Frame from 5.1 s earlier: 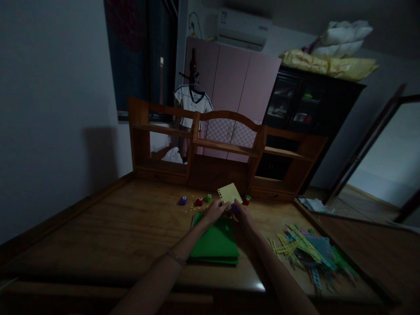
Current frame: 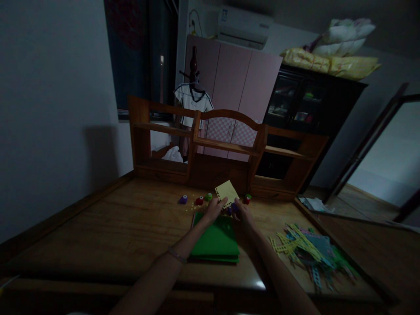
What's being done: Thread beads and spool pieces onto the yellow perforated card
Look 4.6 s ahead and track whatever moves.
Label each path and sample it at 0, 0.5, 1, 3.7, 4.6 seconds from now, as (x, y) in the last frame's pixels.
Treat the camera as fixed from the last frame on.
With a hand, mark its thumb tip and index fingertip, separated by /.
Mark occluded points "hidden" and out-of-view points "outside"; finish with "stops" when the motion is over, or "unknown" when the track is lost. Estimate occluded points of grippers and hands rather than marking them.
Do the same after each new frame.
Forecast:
yellow perforated card: (226, 193) (228, 194) (230, 194) (225, 172) (232, 203)
purple craft punch: hidden (234, 208) (235, 208) (251, 211) (251, 211)
left hand: (228, 198)/(229, 200) (229, 199)/(230, 203) (231, 201)/(232, 205) (223, 176)/(233, 190) (218, 201)/(222, 218)

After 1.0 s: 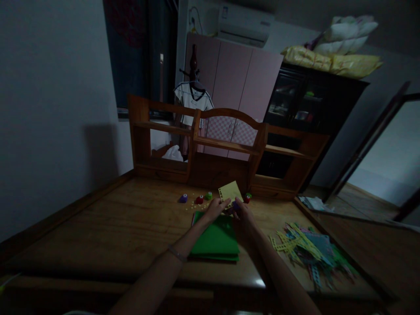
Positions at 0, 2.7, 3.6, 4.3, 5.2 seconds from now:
yellow perforated card: (230, 193) (225, 171) (232, 202) (224, 191) (223, 190)
purple craft punch: (235, 207) (252, 210) (252, 210) hidden hidden
left hand: (231, 200)/(233, 204) (223, 174)/(233, 189) (218, 200)/(222, 216) (225, 196)/(227, 202) unknown
right hand: (237, 199)/(234, 207) outside/(173, 297) (194, 273)/(177, 273) (249, 197)/(248, 199) (247, 196)/(246, 197)

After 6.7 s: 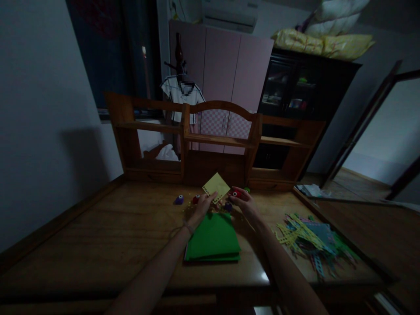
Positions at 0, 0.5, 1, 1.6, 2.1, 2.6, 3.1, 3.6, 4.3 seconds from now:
red craft punch: (237, 192) (239, 196) (241, 195) (241, 195) (238, 194) (228, 201) stops
right hand: (233, 197)/(235, 188) (244, 189)/(237, 193) (247, 189)/(240, 194) (243, 189)/(240, 194) (237, 193)/(235, 191) (229, 197)/(226, 205) (229, 194)/(223, 204) stops

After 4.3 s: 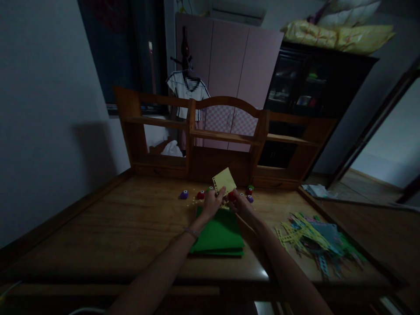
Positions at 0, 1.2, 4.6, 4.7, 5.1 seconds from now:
left hand: (225, 190)/(225, 197) (229, 192)/(231, 194) stops

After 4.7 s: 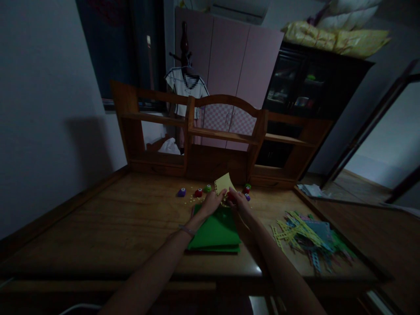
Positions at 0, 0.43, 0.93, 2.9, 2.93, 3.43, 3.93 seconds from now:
yellow perforated card: (224, 185) (224, 184) (224, 185) (221, 186) (221, 186) (216, 183) (215, 182)
red craft punch: (230, 196) (230, 196) (231, 197) (237, 192) (238, 192) (238, 191) (240, 189)
left hand: (226, 190)/(228, 189) (227, 191)/(229, 190) (226, 191)/(228, 189) (223, 189)/(225, 192) (223, 189)/(225, 193) (217, 186)/(220, 194) (217, 186)/(219, 192)
right hand: (231, 189)/(232, 200) (231, 189)/(232, 200) (232, 189)/(232, 199) (243, 184)/(235, 196) (243, 185)/(235, 195) (243, 184)/(236, 193) (245, 184)/(237, 191)

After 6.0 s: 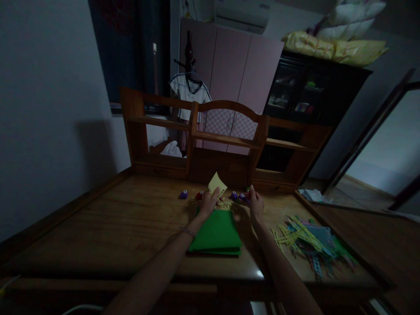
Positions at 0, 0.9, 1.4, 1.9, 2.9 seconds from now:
yellow perforated card: (217, 185) (217, 185) (220, 185) (223, 184) (227, 181)

